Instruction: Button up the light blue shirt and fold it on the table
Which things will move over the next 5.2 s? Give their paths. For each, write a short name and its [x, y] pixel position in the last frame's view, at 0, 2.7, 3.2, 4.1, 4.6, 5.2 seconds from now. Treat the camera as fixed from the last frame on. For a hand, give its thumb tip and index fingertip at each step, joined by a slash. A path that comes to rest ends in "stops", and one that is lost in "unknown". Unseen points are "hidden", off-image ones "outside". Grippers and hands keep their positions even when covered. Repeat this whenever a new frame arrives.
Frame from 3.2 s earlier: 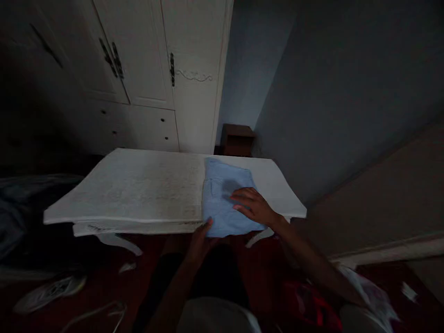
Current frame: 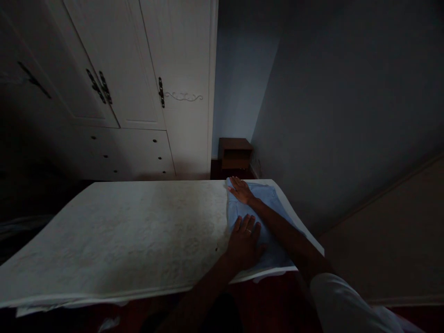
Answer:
right hand: [229, 188]/[230, 178] [246, 259]/[240, 243] [296, 259]/[291, 241] [299, 266]/[287, 250] [306, 261]/[289, 248] [306, 251]/[291, 238]

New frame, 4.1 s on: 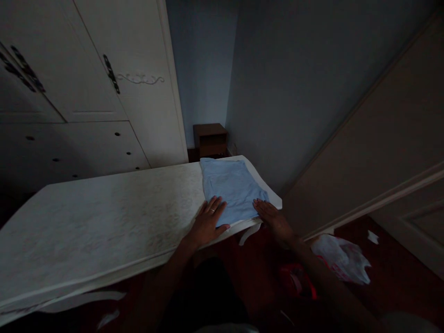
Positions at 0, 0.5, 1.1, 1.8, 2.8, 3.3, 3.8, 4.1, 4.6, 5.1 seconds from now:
left hand: [229, 226]/[227, 204] [232, 203]/[225, 188] [234, 198]/[228, 185] [180, 220]/[182, 208] [114, 248]/[122, 252] [116, 246]/[125, 248] [119, 245]/[128, 246] [120, 246]/[129, 246] [122, 247]/[131, 244] [124, 249]/[133, 248]
right hand: [263, 216]/[253, 206] [268, 211]/[255, 204] [269, 205]/[258, 198] [209, 219]/[203, 227] [181, 223]/[178, 227] [180, 222]/[178, 229] [179, 224]/[177, 229] [182, 226]/[178, 231] [192, 250]/[186, 257] [215, 254]/[211, 259]

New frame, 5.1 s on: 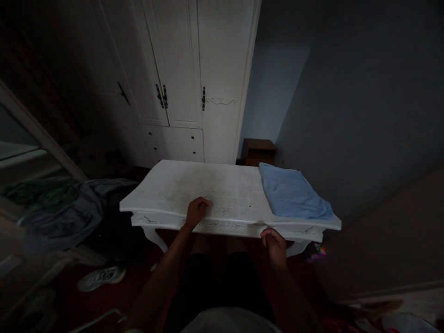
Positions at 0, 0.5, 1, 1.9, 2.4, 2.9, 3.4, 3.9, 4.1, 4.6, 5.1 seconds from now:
light blue shirt: [291, 192] [291, 192] [291, 192] [288, 191] [258, 190] [230, 185] [196, 198] [200, 198] [198, 196] [189, 201] [186, 215]
left hand: [203, 205]/[207, 207] [205, 203]/[209, 205] [281, 195]/[283, 192] [299, 215]/[299, 199] [263, 210]/[266, 199] [193, 170]/[196, 171] [154, 202]/[141, 198] [199, 205]/[197, 197] [190, 191]/[186, 185] [145, 201]/[147, 199] [133, 234]/[119, 232]
right hand: [264, 234]/[260, 237] [268, 222]/[264, 226] [297, 222]/[291, 226] [312, 217]/[306, 219] [283, 209]/[277, 213] [260, 197]/[255, 201] [226, 190]/[226, 183] [223, 178]/[220, 179] [212, 171]/[211, 172] [189, 202]/[184, 204] [204, 194]/[203, 197]

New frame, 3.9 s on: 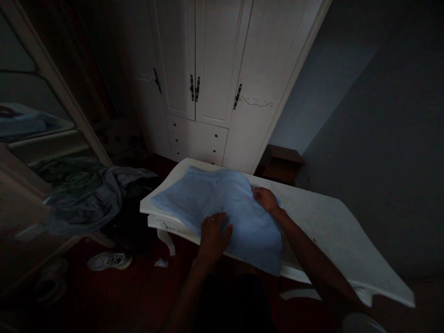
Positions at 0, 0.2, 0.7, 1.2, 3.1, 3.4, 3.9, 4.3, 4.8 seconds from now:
light blue shirt: [225, 211] [227, 212] [217, 217] [209, 231] [223, 233] [222, 234] [230, 221] [234, 200] [230, 215]
left hand: [229, 226]/[227, 215] [224, 210]/[218, 200] [174, 213]/[174, 209] [155, 247]/[140, 240] [172, 170]/[168, 166] [209, 223]/[213, 206] [181, 149]/[181, 157] [217, 198]/[213, 181] [222, 197]/[222, 193]
right hand: [255, 194]/[250, 194] [250, 188]/[247, 188] [228, 231]/[220, 231] [233, 210]/[231, 214] [263, 196]/[265, 180] [243, 218]/[239, 213] [256, 156]/[251, 160] [270, 118]/[268, 120] [241, 199]/[235, 193]

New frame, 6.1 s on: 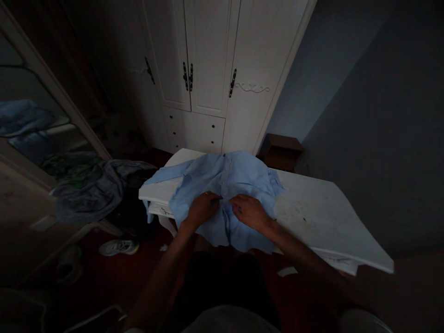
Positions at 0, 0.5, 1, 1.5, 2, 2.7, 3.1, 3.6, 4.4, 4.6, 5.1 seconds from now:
left hand: [217, 203]/[221, 201] [226, 212]/[226, 199] [228, 208]/[228, 205] [226, 206]/[227, 208] [227, 206]/[228, 208] [228, 208]/[228, 205] [228, 209]/[228, 208] [220, 205]/[219, 205] [223, 208]/[224, 200] [225, 208]/[222, 198] [232, 206]/[231, 199]
right hand: [233, 205]/[228, 205] [227, 207]/[227, 213] [231, 205]/[230, 208] [232, 206]/[230, 207] [231, 205]/[229, 206] [230, 205]/[229, 207] [229, 206]/[230, 209] [239, 205]/[238, 208] [220, 208]/[221, 206] [223, 206]/[223, 209] [233, 201]/[230, 204]

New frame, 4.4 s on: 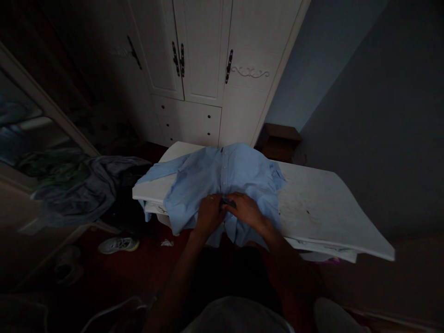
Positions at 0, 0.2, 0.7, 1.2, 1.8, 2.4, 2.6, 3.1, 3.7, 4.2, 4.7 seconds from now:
left hand: [225, 205]/[225, 197] [226, 205]/[223, 194] [234, 203]/[233, 195] [230, 198]/[231, 198] [228, 199]/[230, 197] [229, 200]/[229, 197] [225, 202]/[229, 200] [228, 199]/[223, 191] [226, 193]/[225, 193] [225, 187]/[227, 184] [228, 186]/[227, 187]
right hand: [222, 205]/[222, 203] [225, 203]/[224, 206] [235, 198]/[231, 200] [233, 196]/[231, 199] [232, 194]/[229, 187] [233, 197]/[225, 194] [230, 204]/[225, 196] [246, 195]/[246, 195] [228, 192]/[225, 189] [232, 185]/[229, 185] [229, 184]/[229, 186]

